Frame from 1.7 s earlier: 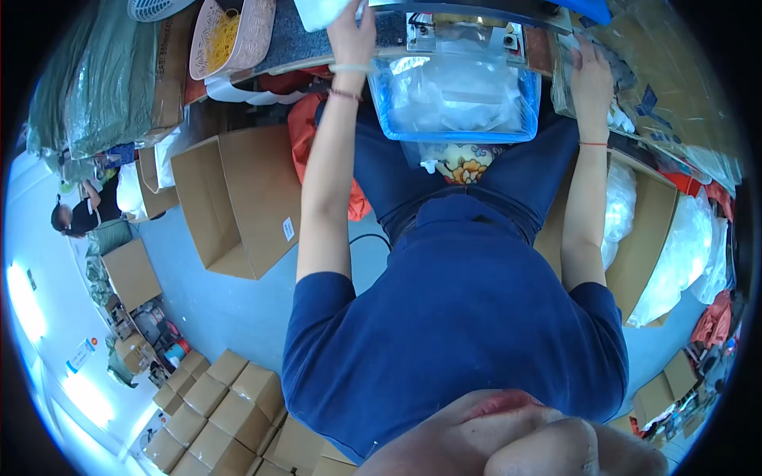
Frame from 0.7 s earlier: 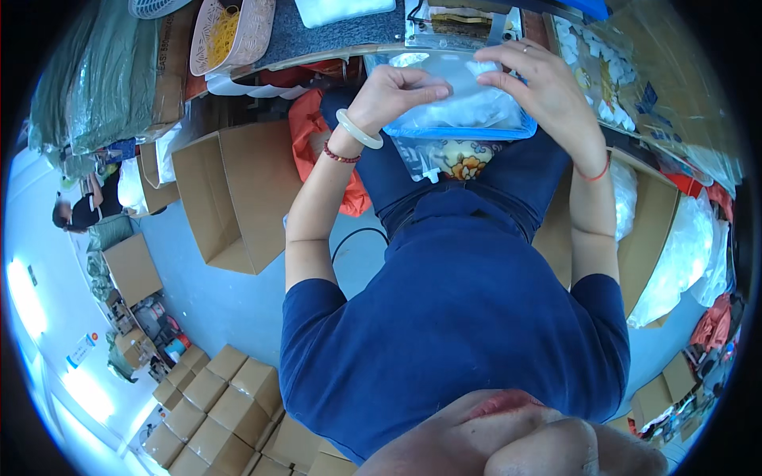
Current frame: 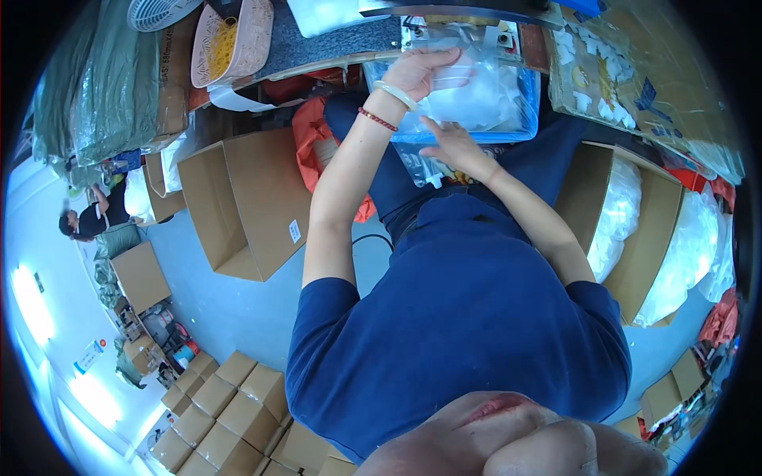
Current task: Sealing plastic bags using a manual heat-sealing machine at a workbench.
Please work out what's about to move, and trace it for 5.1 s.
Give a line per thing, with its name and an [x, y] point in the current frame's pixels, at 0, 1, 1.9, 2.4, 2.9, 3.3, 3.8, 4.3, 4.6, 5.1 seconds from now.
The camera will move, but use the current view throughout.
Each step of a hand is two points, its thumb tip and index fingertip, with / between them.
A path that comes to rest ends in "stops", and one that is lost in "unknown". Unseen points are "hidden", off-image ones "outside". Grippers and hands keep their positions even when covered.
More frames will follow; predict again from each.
clear plastic pouch: hidden [355, 19] [358, 50] [432, 77] [468, 75] [462, 63] [461, 58] hidden hidden hidden
clear plastic pouch: hidden hidden hidden hidden hidden hidden [354, 53] [431, 74] [468, 90] [460, 62]
white plastic spout: hidden hidden [579, 54] [479, 52] [468, 27] hidden hidden hidden hidden hidden
white plastic spout: hidden hidden hidden hidden hidden hidden [589, 50] [466, 57] [481, 49] hidden
left hand: [454, 52]/[465, 53] [377, 12]/outside [364, 52]/[365, 44] [431, 91]/[430, 83] [456, 77]/[469, 80] [445, 65]/[451, 63] [366, 57]/[363, 50] [433, 80]/[432, 75] [456, 90]/[464, 93] [385, 20]/[383, 19]
right hand: [428, 142]/[427, 124] [528, 144]/[527, 141] [588, 74]/[576, 47] [491, 71]/[491, 47] [524, 44]/[525, 29] [570, 44]/[569, 28] [594, 60]/[593, 42] [483, 67]/[484, 41] [488, 55]/[489, 37] [563, 39]/[565, 26]

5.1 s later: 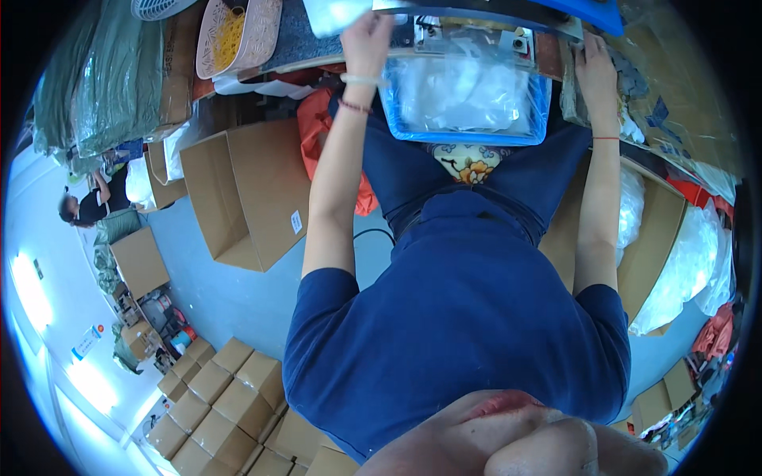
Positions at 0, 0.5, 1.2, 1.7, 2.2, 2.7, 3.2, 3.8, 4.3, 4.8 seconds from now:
clear plastic pouch: hidden [400, 51] [477, 86] [473, 64] [473, 64] hidden hidden hidden hidden hidden
clear plastic pouch: hidden hidden hidden [352, 16] [420, 64] [468, 99] [473, 63] [473, 63] hidden hidden
clear plastic pouch: hidden hidden hidden hidden hidden hidden hidden [421, 57] [468, 103] [471, 65]
white plastic spout: hidden [517, 81] [487, 40] hidden hidden hidden hidden hidden hidden hidden
white plastic spout: hidden hidden hidden [583, 52] [490, 79] [489, 76] [484, 52] [477, 25] hidden hidden
white plastic spout: hidden hidden hidden hidden hidden hidden hidden [487, 83] [484, 84] [481, 55]
left hand: [398, 16]/[396, 16] [396, 64]/[391, 57] [468, 72]/[480, 75] [389, 13]/outside [405, 72]/[401, 65] [459, 106]/[467, 108] [432, 40]/[431, 45] [396, 66]/[392, 56] [461, 108]/[468, 108] [434, 45]/[437, 46]
right hand: [578, 47]/[580, 34] [517, 94]/[516, 76] [522, 53]/[522, 36] [577, 49]/[587, 42] [493, 91]/[493, 72] [488, 85]/[487, 71] [577, 49]/[580, 39] [491, 96]/[490, 78] [484, 92]/[484, 76] [586, 59]/[589, 42]

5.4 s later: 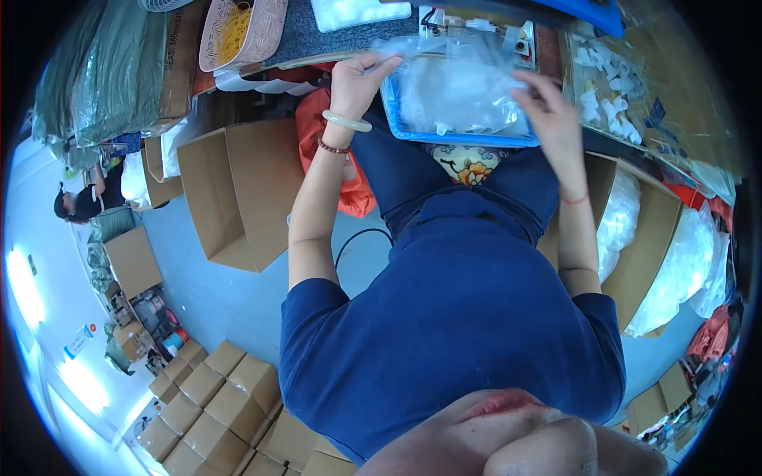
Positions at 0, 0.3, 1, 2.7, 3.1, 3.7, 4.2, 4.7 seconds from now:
clear plastic pouch: [402, 50] [382, 40] [454, 80] hidden hidden hidden hidden hidden
clear plastic pouch: hidden hidden hidden [448, 76] [475, 100] [475, 65] [475, 65] hidden
clear plastic pouch: hidden hidden hidden hidden hidden hidden [393, 48] [467, 95]
white plastic spout: [514, 82] [493, 64] [489, 67] hidden hidden hidden hidden hidden
white plastic spout: hidden hidden hidden hidden hidden [589, 70] [518, 86] [488, 80]
left hand: [395, 61]/[390, 53] [372, 52]/[380, 35] [454, 88]/[455, 81] [439, 85]/[442, 81] [459, 97]/[467, 97] [412, 24]/[406, 22] [385, 65]/[384, 54] [460, 98]/[466, 97]
right hand: [515, 93]/[516, 75] [499, 75]/[498, 57] [498, 78]/[494, 58] [495, 65]/[491, 46] [501, 71]/[500, 62] [586, 70]/[590, 60] [524, 93]/[526, 75] [492, 80]/[490, 68]

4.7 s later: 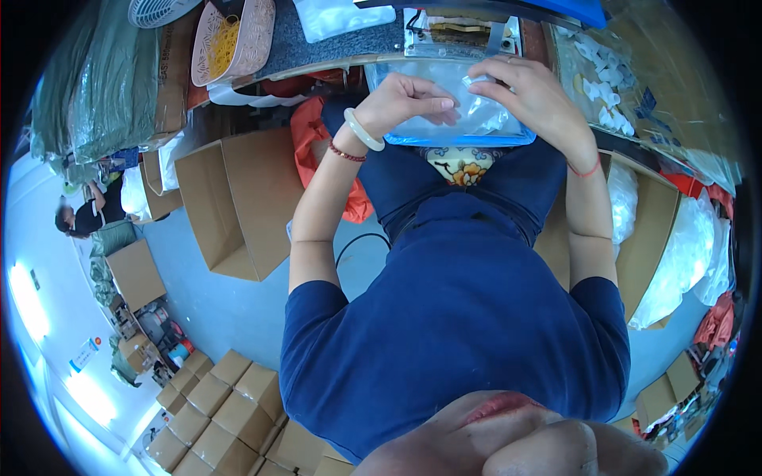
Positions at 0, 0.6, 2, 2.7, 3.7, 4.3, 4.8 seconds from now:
clear plastic pouch: [455, 98] [466, 67] hidden hidden hidden hidden hidden
clear plastic pouch: hidden [334, 18] [468, 70] [464, 67] hidden hidden hidden
clear plastic pouch: hidden hidden hidden [357, 42] [464, 105] [464, 65] [470, 70]
white plastic spout: hidden hidden hidden [572, 56] [485, 88] hidden hidden
left hand: [448, 101]/[454, 100] [384, 20]/[380, 22] [454, 61]/[462, 61] [367, 49]/[370, 41] [457, 110]/[462, 112] [454, 56]/[466, 57] [396, 57]/[381, 34]
right hand: [477, 81]/[475, 69] [572, 65]/[584, 57] [577, 61]/[581, 50] [570, 56]/[573, 42] [493, 91]/[485, 75] [568, 54]/[569, 40] [573, 60]/[579, 46]

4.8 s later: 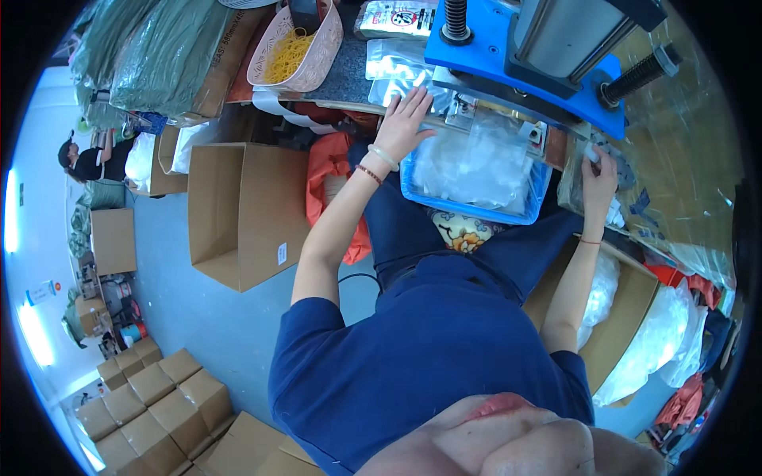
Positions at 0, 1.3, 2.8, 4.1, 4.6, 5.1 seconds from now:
large clear plastic liner bag: [474, 173] [474, 173] [474, 173] [469, 172] [472, 172] [465, 202]
clear plastic pouch: [407, 93] [496, 149] hidden hidden hidden hidden
clear plastic pouch: [396, 57] [396, 57] [468, 161] hidden hidden hidden
white plastic spout: [591, 152] [508, 113] hidden hidden hidden hidden
left hand: [435, 121]/[429, 95] [484, 141]/[494, 144] [467, 168]/[468, 163] [401, 129]/[396, 130] [414, 141]/[404, 139] [322, 181]/[316, 178]
right hand: [586, 155]/[594, 143] [547, 145]/[551, 132] [509, 170]/[511, 150] [549, 159]/[565, 146] [545, 170]/[543, 167] [592, 252]/[600, 242]

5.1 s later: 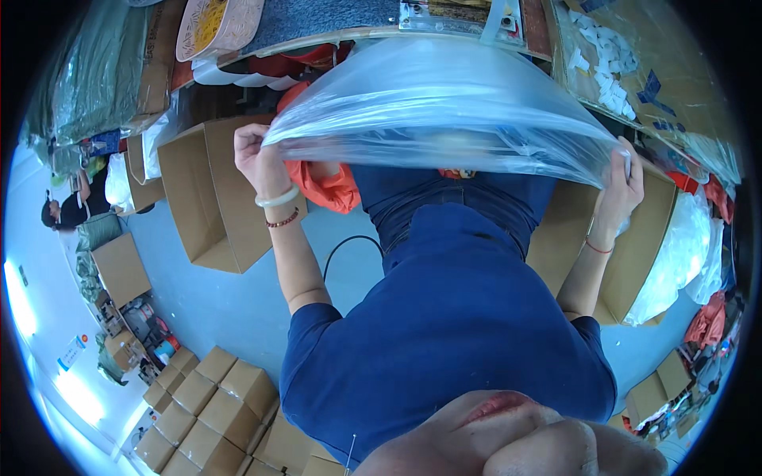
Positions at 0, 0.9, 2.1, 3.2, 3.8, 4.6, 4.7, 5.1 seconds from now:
large clear plastic liner bag: [443, 107] [430, 79] [446, 76] [447, 72] [448, 80] [460, 102] [465, 110] [564, 229]
left hand: [280, 130]/[271, 129] [481, 116]/[489, 87] [450, 104]/[457, 89] [447, 86]/[449, 82] [434, 93]/[436, 88] [457, 185]/[464, 176] [461, 198]/[470, 184] [438, 209]/[471, 199]
right hand: [607, 151]/[612, 139] [491, 107]/[484, 96] [461, 65]/[456, 60] [459, 97]/[455, 91] [468, 80]/[464, 79] [493, 138]/[514, 116] [504, 147]/[517, 133] [657, 294]/[665, 286]

